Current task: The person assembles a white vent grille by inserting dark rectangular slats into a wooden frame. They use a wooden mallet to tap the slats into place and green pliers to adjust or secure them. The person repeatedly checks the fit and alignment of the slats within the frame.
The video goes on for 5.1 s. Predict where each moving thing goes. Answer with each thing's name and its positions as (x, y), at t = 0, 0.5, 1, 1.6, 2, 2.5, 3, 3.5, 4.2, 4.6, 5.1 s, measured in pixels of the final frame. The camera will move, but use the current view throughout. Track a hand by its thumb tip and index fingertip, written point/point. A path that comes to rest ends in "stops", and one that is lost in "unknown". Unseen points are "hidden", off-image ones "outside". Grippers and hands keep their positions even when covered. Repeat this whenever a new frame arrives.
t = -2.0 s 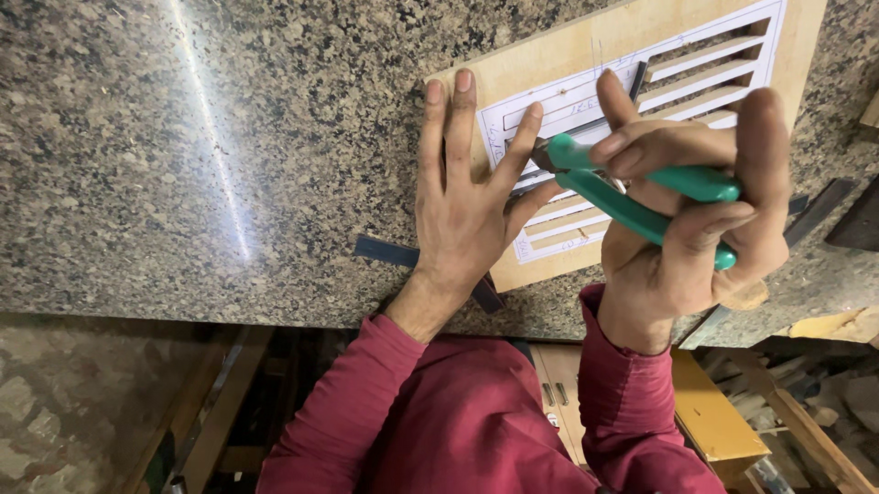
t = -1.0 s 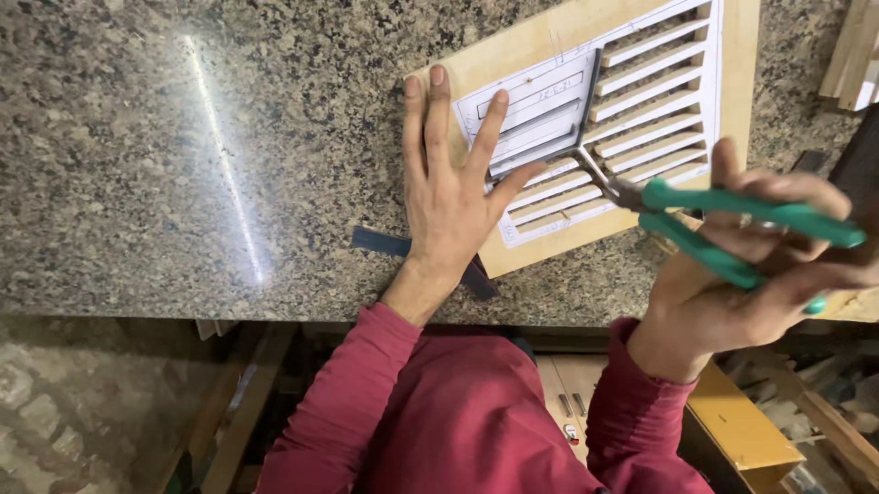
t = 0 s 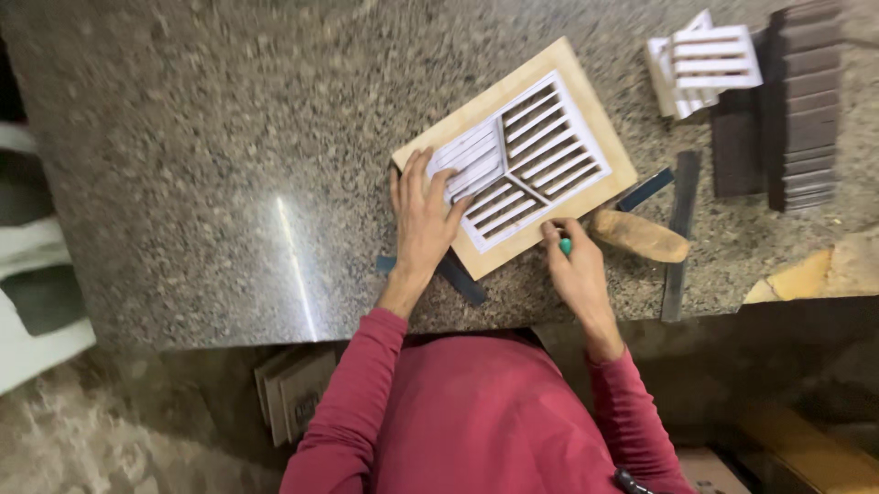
wooden board with white slotted grille pattern: (511, 162) (493, 130) (485, 159) (494, 144) (498, 155) (507, 160) (505, 156) (510, 143) (502, 149) (508, 145) (508, 145)
green-handled pliers: (564, 246) (609, 258) (631, 242) (576, 283) (584, 254) (628, 220) stops
dark metal slat: (468, 155) (468, 155) (468, 155) (468, 155) (468, 155) (530, 197) (525, 197) (513, 204) (522, 208) stops
dark metal slat: (644, 189) (644, 189) (644, 189) (644, 189) (644, 189) (644, 189) (644, 189) (644, 189) (641, 201) (533, 249) (495, 193)
left hand: (470, 201)/(450, 173) (446, 187)/(419, 155) (474, 268)/(468, 239) (478, 228)/(476, 194) (497, 240)/(492, 207) (505, 206)/(520, 187) (508, 194)/(516, 183) (506, 208)/(518, 197) (491, 219)/(510, 204) (532, 229)/(541, 209) (503, 194)/(506, 180)
right hand: (547, 229)/(550, 230) (574, 215)/(569, 207) (594, 172)/(590, 162) (557, 246)/(573, 234) (555, 248)/(569, 236) (547, 213)/(552, 207) (549, 211)/(553, 212) (560, 220)/(566, 217) (651, 197)/(657, 184) (551, 231)/(549, 222) (538, 231)/(546, 211)

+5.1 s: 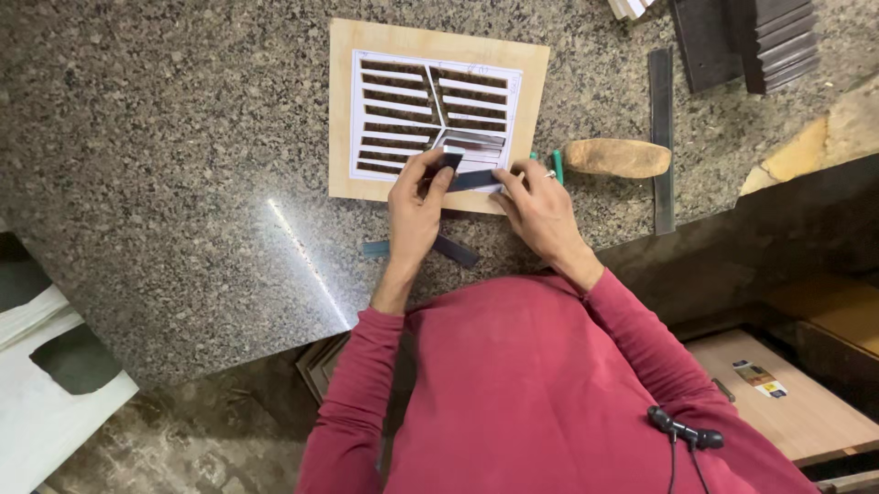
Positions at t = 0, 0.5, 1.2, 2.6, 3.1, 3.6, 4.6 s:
dark metal slat: (445, 166) (454, 155) (466, 158) (468, 175) (508, 161) (448, 194) (375, 195)
left hand: (447, 173)/(445, 156) (443, 160)/(450, 139) (453, 164)/(464, 151) (485, 209)/(471, 185) (443, 194)/(442, 178) (443, 198)/(438, 182) (393, 193)/(376, 178)
right hand: (496, 197)/(498, 174) (498, 199)/(510, 167) (524, 168)/(525, 157) (484, 184)/(478, 173) (517, 175)/(518, 163) (470, 225)/(465, 209) unknown

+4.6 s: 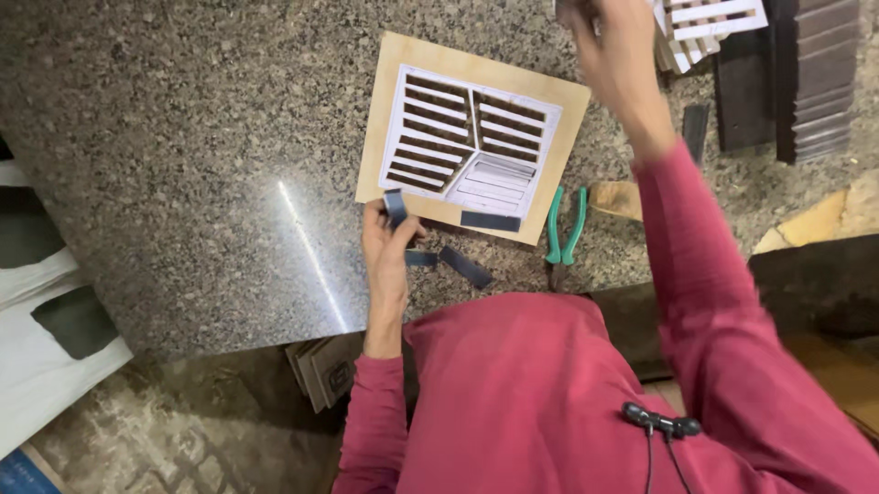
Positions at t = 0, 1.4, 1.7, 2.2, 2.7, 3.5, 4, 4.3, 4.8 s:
wooden block mallet: (618, 200) (618, 200) (618, 200) (618, 200) (618, 200) (628, 191) (527, 211) stops
dark metal slat: (397, 211) (489, 233) (500, 189) (511, 185) (508, 192) (402, 184) (400, 197) stops
dark metal slat: hidden (521, 215) (535, 195) (517, 172) (513, 176) (498, 167) stops
left hand: (417, 215)/(402, 198) (477, 239)/(500, 216) (483, 187)/(499, 175) (498, 180)/(508, 167) (496, 183)/(505, 171) (400, 190)/(409, 164) (402, 197)/(408, 168) (398, 201)/(407, 167) (412, 190)/(403, 166)

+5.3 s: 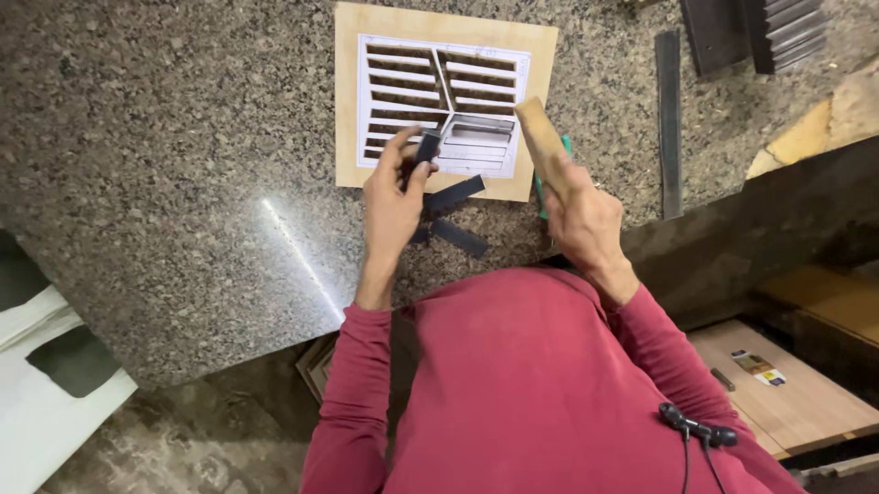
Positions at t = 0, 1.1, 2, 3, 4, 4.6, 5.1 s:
wooden block mallet: (545, 145) (608, 126) (608, 126) (608, 126) (605, 111) (576, 150) (523, 160)
dark metal slat: (424, 154) (496, 163) (475, 166) (474, 137) stops
left hand: (423, 168)/(416, 134) (493, 167)/(482, 162) (449, 176)/(444, 161) (451, 151)/(447, 132) (443, 152)/(454, 136) stops
right hand: (550, 192)/(566, 156) (511, 207)/(524, 170) (507, 174)/(508, 165) (502, 146)/(500, 138) (569, 133)/(579, 104) (564, 171)/(591, 133) (524, 189)/(545, 143)

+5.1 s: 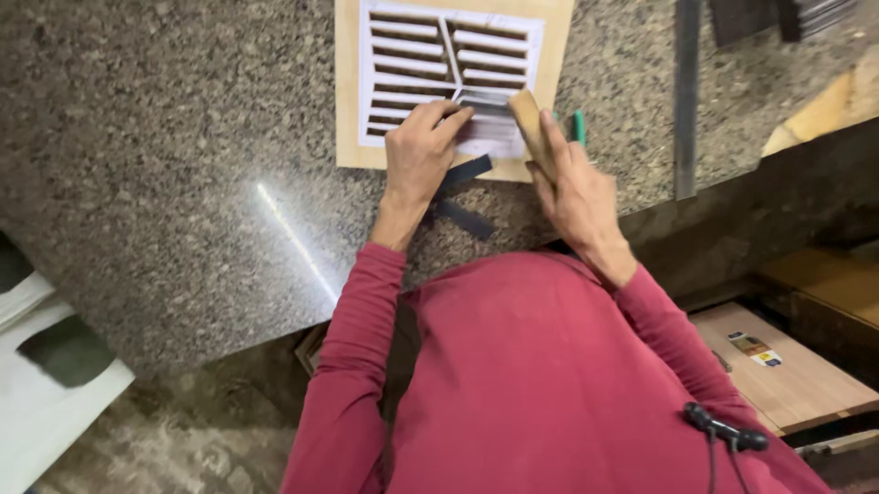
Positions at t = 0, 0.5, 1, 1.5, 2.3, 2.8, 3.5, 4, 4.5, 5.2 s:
wooden board with white slotted grille pattern: (449, 78) (452, 81) (450, 81) (447, 91) (452, 87) (454, 82) (449, 82) (446, 84) (472, 87) (464, 83)
wooden block mallet: (536, 137) (541, 139) (553, 139) (549, 140) (504, 139) (496, 131) (511, 149) (554, 129) (623, 111) (640, 83)
left hand: (453, 128)/(467, 110) (451, 125)/(469, 112) (454, 136)/(464, 121) (452, 135)/(465, 121) (413, 146)/(416, 125) (413, 150)/(418, 127) (412, 146)/(415, 123) (416, 145)/(414, 122) (498, 137)/(498, 107) (515, 122)/(520, 90)
right hand: (540, 168)/(565, 119) (542, 178)/(563, 130) (531, 183)/(547, 149) (530, 178)/(546, 140) (513, 186)/(509, 149) (492, 180)/(479, 146) (517, 191)/(511, 157) (545, 180)/(556, 142) (633, 149)/(663, 110) (669, 133)/(698, 101)

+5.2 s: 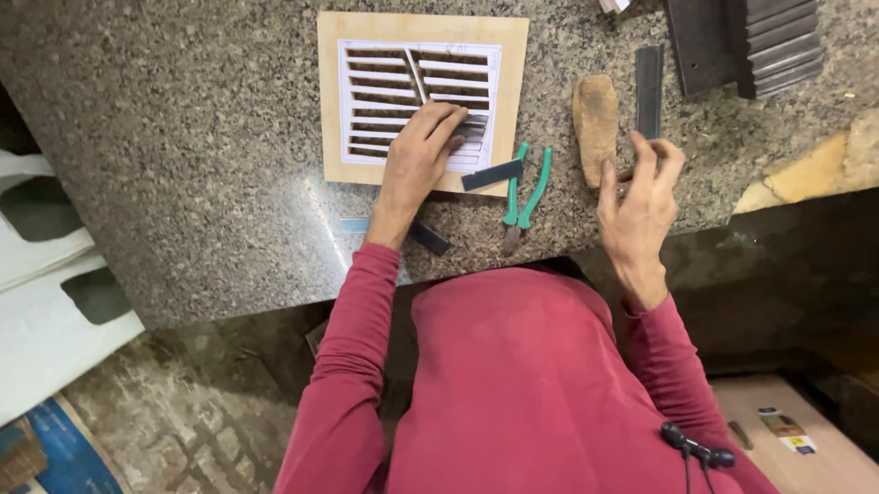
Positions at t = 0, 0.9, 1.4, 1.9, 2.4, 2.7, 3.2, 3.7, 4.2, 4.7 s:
wooden board with white slotted grille pattern: (419, 104) (409, 69) (416, 95) stops
dark metal slat: (492, 174) (481, 145) (437, 172) (414, 168) (450, 171) (446, 139) (452, 131) (444, 130) (429, 133) (429, 133)
dark metal slat: (429, 239) (429, 239) (429, 239) (429, 239) (429, 239) (429, 239) (429, 239) (429, 239) (414, 226) (429, 209)
left hand: (461, 143)/(461, 113) (363, 150)/(360, 131) (386, 167)/(387, 153) (406, 181)/(406, 166) (427, 178)/(430, 165) (419, 145)/(429, 134) (417, 135)/(435, 122) (406, 137)/(415, 117) (384, 226)/(383, 206) (416, 215)/(419, 197)
right hand: (605, 166)/(631, 137) (484, 174)/(494, 157) (439, 183)/(446, 179) (426, 201)/(429, 176) (459, 175)/(462, 160) (473, 161)/(478, 143) (490, 144)/(492, 134) (476, 129)/(479, 128) (475, 131)/(477, 130) (475, 184)/(476, 174)

